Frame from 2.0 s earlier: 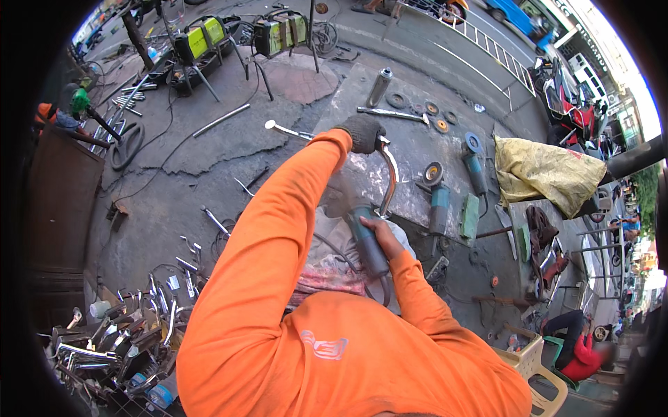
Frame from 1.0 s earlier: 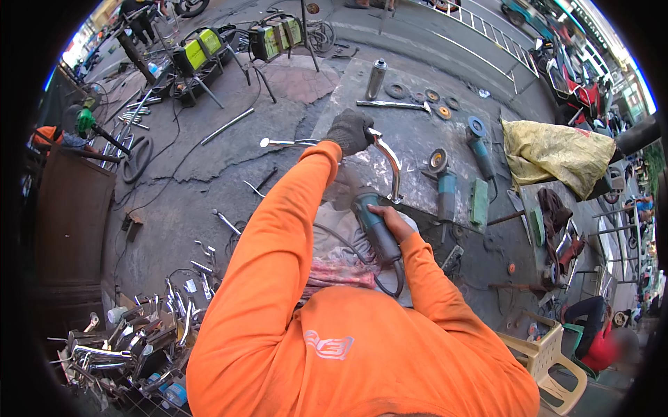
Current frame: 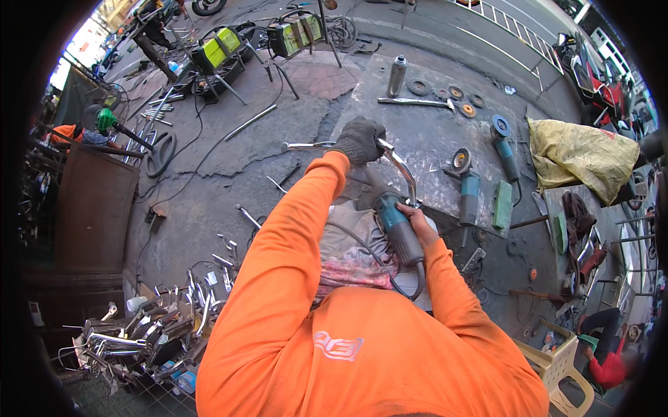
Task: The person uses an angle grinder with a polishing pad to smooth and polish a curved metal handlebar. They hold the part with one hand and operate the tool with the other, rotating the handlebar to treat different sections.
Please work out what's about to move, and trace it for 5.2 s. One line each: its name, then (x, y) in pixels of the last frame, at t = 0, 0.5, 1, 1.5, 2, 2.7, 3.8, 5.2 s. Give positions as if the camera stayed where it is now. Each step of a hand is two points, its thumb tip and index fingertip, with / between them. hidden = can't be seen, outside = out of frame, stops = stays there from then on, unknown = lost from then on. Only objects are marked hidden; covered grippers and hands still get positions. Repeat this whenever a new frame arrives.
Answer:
curved chrome metal handlebar: (396, 158) (398, 155) (392, 144) (392, 148) (390, 144) (387, 140) (404, 151) (373, 128)
teal and grey polishing grinder: (397, 223) (398, 203) (400, 197) (399, 198) (402, 206) (398, 210) (398, 211) (392, 223)
left hand: (381, 147)/(378, 139) (383, 144)/(381, 135) (377, 138)/(372, 131) (374, 138)/(370, 132) (375, 138)/(372, 131) (374, 136)/(369, 130) (390, 143)/(386, 134) (353, 129)/(355, 120)
right hand: (399, 201)/(390, 211) (385, 201)/(398, 200) (390, 205)/(405, 198) (388, 204)/(404, 198) (387, 198)/(394, 207) (407, 196)/(385, 208) (388, 217)/(402, 206) (393, 202)/(383, 212)

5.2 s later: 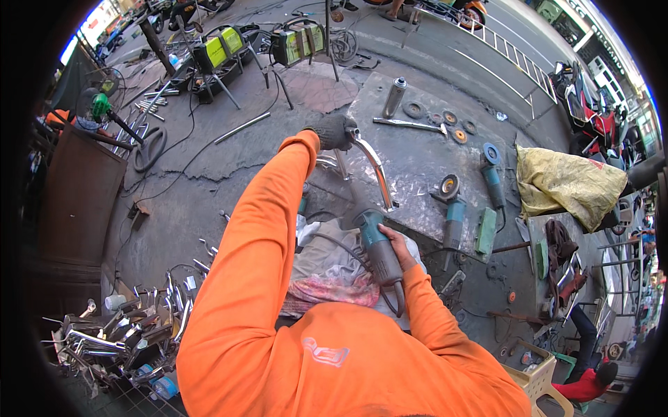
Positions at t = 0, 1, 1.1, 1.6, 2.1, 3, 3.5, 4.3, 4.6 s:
curved chrome metal handlebar: (365, 148) (364, 172) (365, 174) (377, 171) (375, 175) (392, 175) (393, 173) (395, 145) (397, 142)
left hand: (346, 147)/(349, 138) (354, 159)/(353, 153) (356, 160)/(355, 154) (365, 161)/(363, 152) (363, 162)/(362, 154) (378, 161)/(371, 151) (382, 160)/(376, 150) (376, 148)/(366, 138) (376, 145)/(366, 136)

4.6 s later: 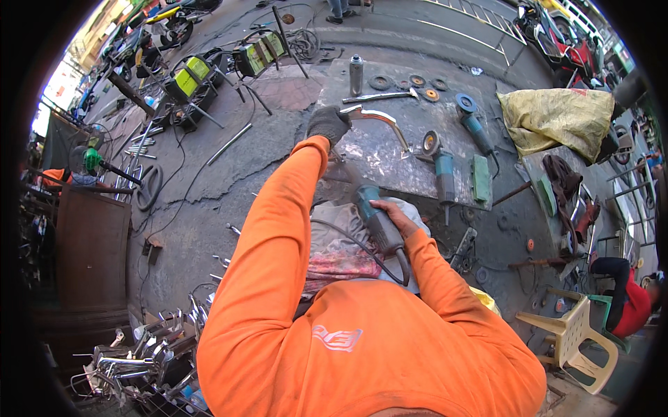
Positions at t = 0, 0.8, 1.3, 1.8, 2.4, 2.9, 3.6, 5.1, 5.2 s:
curved chrome metal handlebar: (367, 115) (365, 116) (366, 129) (362, 137) (371, 132) (374, 128) (367, 124) (330, 132) (334, 128)
teal and grey polishing grinder: (376, 214) (371, 219) (375, 215) (370, 211) (376, 196) (378, 194) (364, 205) (397, 220) (399, 218)
left hand: (349, 122)/(337, 117) (344, 122)/(336, 118) (344, 131)/(337, 126) (340, 138)/(336, 132) (346, 133)/(346, 124) (347, 130)/(347, 120) (343, 127)/(341, 118) (306, 122)/(309, 119) (311, 118)/(315, 115)
right hand: (372, 200)/(368, 213) (367, 207)/(362, 218) (369, 200)/(363, 214) (364, 195)/(360, 209) (369, 184)/(368, 197) (370, 181)/(370, 197) (361, 191)/(356, 201) (392, 207)/(388, 217) (391, 209)/(389, 214)

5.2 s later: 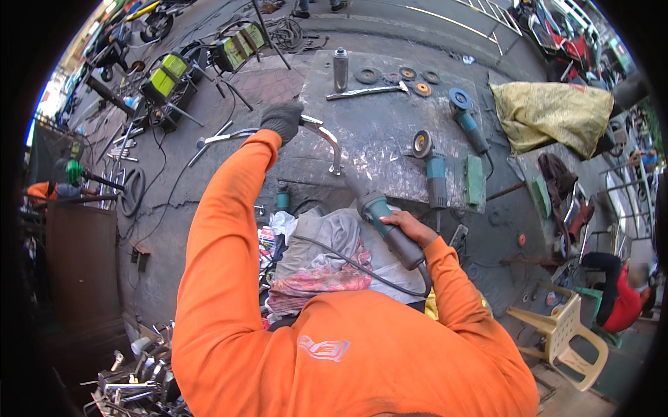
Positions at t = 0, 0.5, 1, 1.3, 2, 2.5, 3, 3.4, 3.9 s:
curved chrome metal handlebar: (317, 128) (329, 121) (331, 115) (329, 114) (334, 121) (335, 130) (324, 137) (305, 110) (378, 166)
teal and grey polishing grinder: (387, 226) (388, 230) (388, 229) (387, 229) (386, 229) (388, 242) (384, 239) (396, 248) (399, 234)
left hand: (292, 119)/(295, 115) (303, 109)/(307, 106) (308, 107)/(312, 104) (307, 106)/(312, 104) (317, 107)/(321, 103) (320, 115)/(324, 113) (310, 108)/(307, 108) (315, 132)/(317, 132) (338, 157)/(336, 156)
right hand: (379, 218)/(378, 221) (382, 223)/(382, 225) (382, 224)/(382, 225) (383, 223)/(382, 225) (383, 224)/(379, 225) (388, 229)/(382, 237) (385, 226)/(379, 239) (397, 235)/(387, 246) (397, 223)/(393, 235)

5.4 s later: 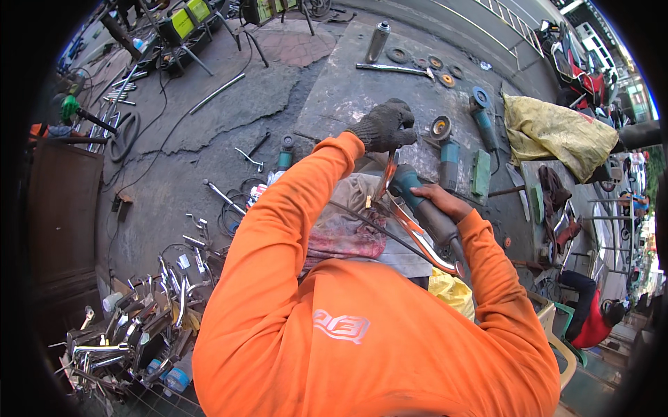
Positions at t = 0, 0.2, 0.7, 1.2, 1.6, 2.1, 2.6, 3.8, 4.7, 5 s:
curved chrome metal handlebar: (385, 182) (384, 182) (376, 191) (370, 195) (363, 192) (361, 192) (362, 191) (358, 196) (339, 186) (311, 174)
teal and grey polishing grinder: (420, 202) (421, 204) (414, 205) (411, 203) (408, 205) (403, 204) (402, 202) (406, 198) (408, 207) (435, 207)
left hand: (412, 138)/(406, 128) (410, 140)/(403, 130) (401, 143)/(403, 129) (412, 134)/(412, 112) (408, 127)/(411, 112) (408, 126)/(409, 115) (409, 128)/(409, 115) (405, 131)/(410, 119) (373, 120)/(372, 102) (351, 122)/(352, 112)
right hand: (414, 186)/(412, 196) (416, 191)/(411, 200) (409, 190)/(407, 205) (410, 189)/(402, 195) (407, 189)/(398, 200) (404, 188)/(395, 200) (405, 188)/(395, 200) (408, 182)/(398, 195) (411, 200)/(398, 204) (443, 197)/(424, 197)

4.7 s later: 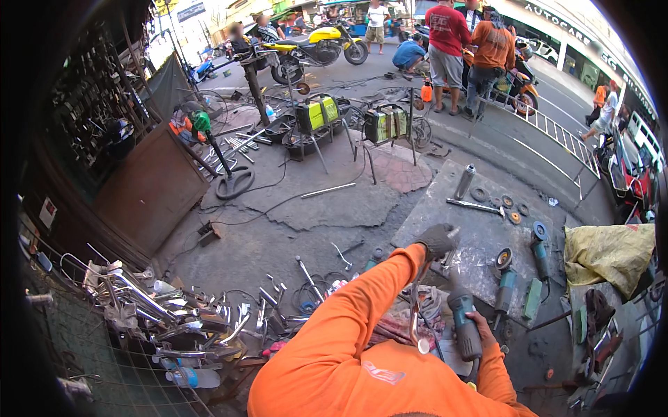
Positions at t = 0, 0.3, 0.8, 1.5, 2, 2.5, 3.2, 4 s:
curved chrome metal handlebar: (415, 289) (397, 274) (461, 240) (448, 245) (449, 240) (454, 243) (451, 245) (462, 257)
teal and grey polishing grinder: (464, 321) (486, 320) (492, 321) (495, 318) (491, 312) (488, 300) (376, 237) (383, 257)
left hand: (452, 244)/(453, 230) (436, 243)/(438, 235) (454, 247)/(463, 235) (460, 277)/(470, 275) (452, 272)/(462, 261) (467, 292)/(466, 276) (382, 263)/(376, 252) (380, 275)/(371, 264)
right hand: (468, 314)/(456, 319) (494, 311)/(479, 313) (500, 306)/(491, 311) (506, 310)/(491, 306) (502, 305)/(487, 302) (499, 291)/(487, 290) (453, 254)/(464, 248) (460, 269)/(463, 266)

